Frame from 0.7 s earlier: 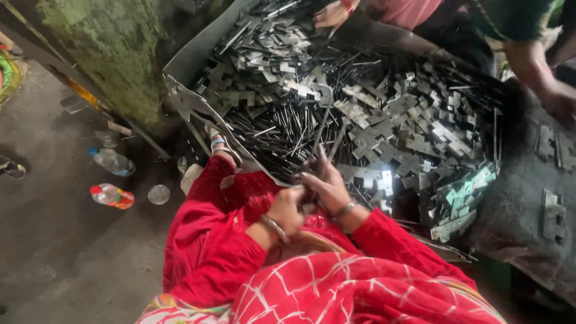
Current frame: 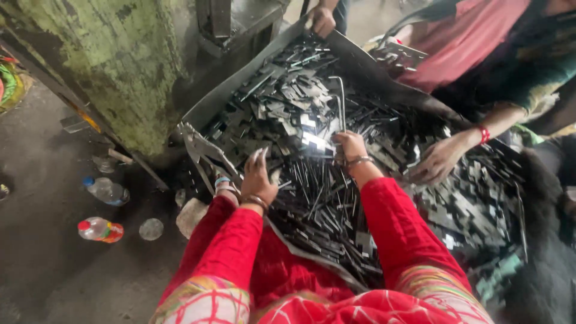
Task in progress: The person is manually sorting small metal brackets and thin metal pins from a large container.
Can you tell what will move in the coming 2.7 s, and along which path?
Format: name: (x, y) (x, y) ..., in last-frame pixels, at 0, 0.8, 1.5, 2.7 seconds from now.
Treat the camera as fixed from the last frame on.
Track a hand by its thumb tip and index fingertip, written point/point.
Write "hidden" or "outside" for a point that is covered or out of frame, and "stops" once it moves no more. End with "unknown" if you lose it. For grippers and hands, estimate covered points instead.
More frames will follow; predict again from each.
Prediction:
hooked metal rod: (342, 112) (319, 101) (307, 201) (301, 155)
bunch of flat notched metal brackets: (292, 106) (286, 98) (281, 130) (267, 128)
right hand: (336, 135)/(334, 138) (318, 118)/(319, 115) (336, 229)/(332, 190) (317, 195)/(314, 162)

